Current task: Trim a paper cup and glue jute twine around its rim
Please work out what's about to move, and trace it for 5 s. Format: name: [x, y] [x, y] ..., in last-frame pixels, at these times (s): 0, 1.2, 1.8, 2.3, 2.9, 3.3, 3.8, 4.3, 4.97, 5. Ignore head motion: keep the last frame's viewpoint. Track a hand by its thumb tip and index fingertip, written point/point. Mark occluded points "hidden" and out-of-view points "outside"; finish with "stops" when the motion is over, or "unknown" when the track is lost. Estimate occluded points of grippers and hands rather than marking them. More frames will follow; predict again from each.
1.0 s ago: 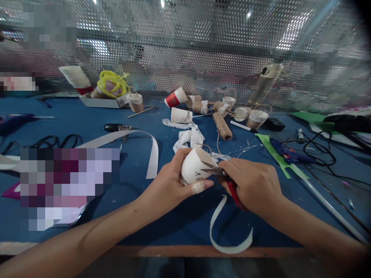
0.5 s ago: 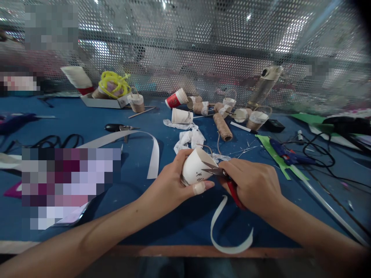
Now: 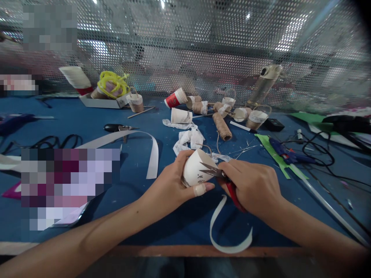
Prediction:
white paper cup with red print: [199, 168] [198, 167] [200, 168] [200, 164] [196, 164] [196, 164] [196, 165] [198, 163] [193, 162] [194, 162]
red-handled scissors: [226, 180] [226, 178] [227, 178] [236, 170] [227, 175] [227, 176] [227, 176] [233, 171] stops
left hand: [214, 186]/[201, 158] [211, 181]/[200, 155] [212, 184]/[200, 156] [209, 177]/[202, 155] [211, 179]/[201, 157] [210, 179]/[200, 156] [210, 180]/[199, 155] [208, 172]/[201, 151] stops
right hand: [224, 171]/[222, 174] [223, 171]/[221, 171] [223, 172]/[223, 174] [223, 165]/[220, 161] [222, 171]/[218, 169] [220, 173]/[218, 172] [220, 173]/[219, 173] [223, 166]/[224, 171] stops

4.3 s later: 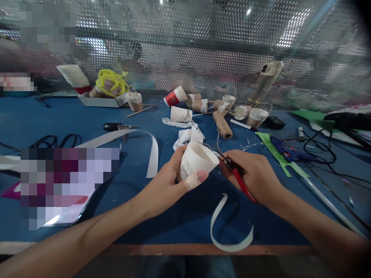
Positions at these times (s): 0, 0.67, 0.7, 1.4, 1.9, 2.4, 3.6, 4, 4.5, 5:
white paper cup with red print: [198, 161] [193, 160] [194, 160] [196, 163] [203, 168] [205, 172] [208, 180] stops
left hand: [209, 170]/[201, 149] [210, 173]/[200, 152] [209, 171]/[200, 152] [202, 179]/[196, 148] [199, 183]/[203, 152] [196, 180]/[205, 154] [203, 193]/[208, 159] [203, 188]/[207, 158] [205, 190]/[211, 159] [205, 194]/[210, 160]
right hand: [224, 165]/[224, 169] [220, 164]/[226, 171] [220, 164]/[226, 171] [219, 171]/[218, 167] [221, 170]/[220, 163] [220, 172]/[217, 160] [237, 162]/[223, 160] [231, 165]/[219, 158] [232, 165]/[220, 160] [236, 163]/[222, 159]

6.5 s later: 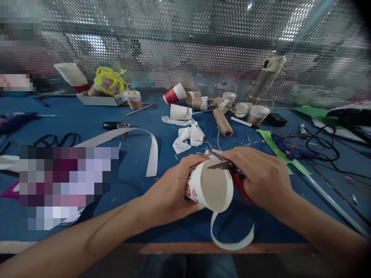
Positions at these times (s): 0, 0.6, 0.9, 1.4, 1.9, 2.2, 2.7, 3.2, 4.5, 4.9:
white paper cup with red print: [211, 185] [210, 187] [211, 187] [210, 191] [211, 196] [212, 198] [211, 191] [212, 196] [201, 167] [199, 168]
left hand: [211, 205]/[211, 161] [206, 207]/[211, 164] [204, 207]/[211, 166] [204, 213]/[214, 171] [207, 223]/[219, 174] [210, 230]/[215, 175] [211, 220]/[221, 175] [213, 226]/[224, 177] [212, 193]/[209, 155] [206, 189]/[198, 154]
right hand: [238, 160]/[225, 160] [245, 162]/[224, 159] [243, 162]/[224, 161] [238, 163]/[223, 164] [235, 165]/[224, 167] [236, 165]/[223, 166] [241, 166]/[222, 164] [238, 165]/[224, 169] [235, 163]/[223, 162] [229, 169]/[219, 161]

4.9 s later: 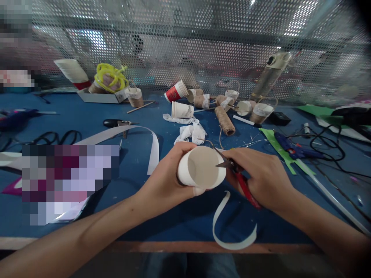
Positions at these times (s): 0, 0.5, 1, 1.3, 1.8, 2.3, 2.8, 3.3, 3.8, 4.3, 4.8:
white paper cup with red print: [202, 167] [208, 172] [209, 178] [212, 180] [213, 184] [213, 186] [211, 182] [212, 184] [212, 179] [214, 181] [215, 184]
left hand: [209, 188]/[201, 152] [203, 186]/[212, 150] [203, 186]/[211, 158] [203, 192]/[211, 157] [206, 199]/[214, 160] [208, 203]/[215, 162] [205, 192]/[211, 159] [204, 193]/[213, 161] [204, 183]/[211, 155] [202, 184]/[214, 159] [209, 189]/[218, 159]
right hand: [232, 168]/[221, 160] [236, 165]/[222, 157] [235, 165]/[221, 158] [235, 163]/[223, 157] [240, 162]/[224, 158] [244, 162]/[226, 160] [234, 166]/[222, 156] [240, 162]/[225, 158] [227, 169]/[223, 158] [231, 166]/[224, 160] [237, 162]/[225, 157]

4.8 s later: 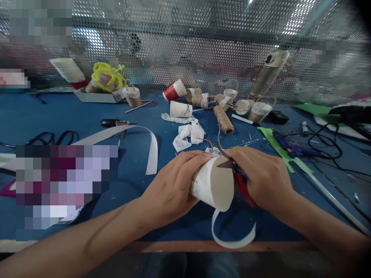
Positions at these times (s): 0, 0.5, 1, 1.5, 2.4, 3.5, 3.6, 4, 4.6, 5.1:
white paper cup with red print: [213, 183] [214, 185] [214, 187] [213, 186] [215, 191] [212, 184] [212, 186] [213, 189] [214, 190] [210, 176]
red-handled scissors: [236, 170] [237, 169] [237, 170] [235, 171] [236, 169] [237, 170] [237, 171] [238, 172] [239, 171] [251, 162]
left hand: [207, 189]/[216, 158] [208, 191]/[216, 159] [208, 196]/[221, 162] [205, 192]/[219, 161] [206, 197]/[219, 164] [203, 196]/[212, 162] [204, 197]/[213, 164] [205, 200]/[216, 164] [204, 204]/[216, 165] [217, 213]/[213, 154]
right hand: [236, 161]/[223, 156] [237, 160]/[225, 156] [240, 159]/[224, 154] [240, 162]/[222, 154] [239, 160]/[225, 158] [238, 165]/[223, 157] [240, 164]/[223, 160] [241, 163]/[224, 164] [237, 163]/[228, 168] [229, 157]/[226, 163]

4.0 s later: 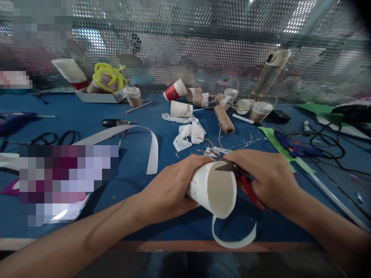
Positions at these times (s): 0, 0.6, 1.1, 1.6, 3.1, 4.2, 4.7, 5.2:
white paper cup with red print: [213, 189] [214, 190] [211, 175] [211, 186] [207, 179] [209, 193] [207, 189] [208, 189]
red-handled scissors: [239, 172] [240, 170] [252, 162] [242, 164] [241, 169] [231, 174] [230, 172] [231, 170]
left hand: [205, 200]/[216, 163] [204, 203]/[217, 164] [217, 213]/[213, 154] [220, 219]/[218, 180] [218, 216]/[203, 167] [212, 210]/[215, 170] [210, 205]/[213, 170] [210, 205]/[213, 166]
right hand: [242, 163]/[225, 164] [238, 162]/[228, 167] [230, 156]/[227, 163] [224, 166]/[226, 176] [224, 167]/[222, 165] [239, 164]/[222, 160] [233, 162]/[218, 156] [236, 163]/[222, 158]

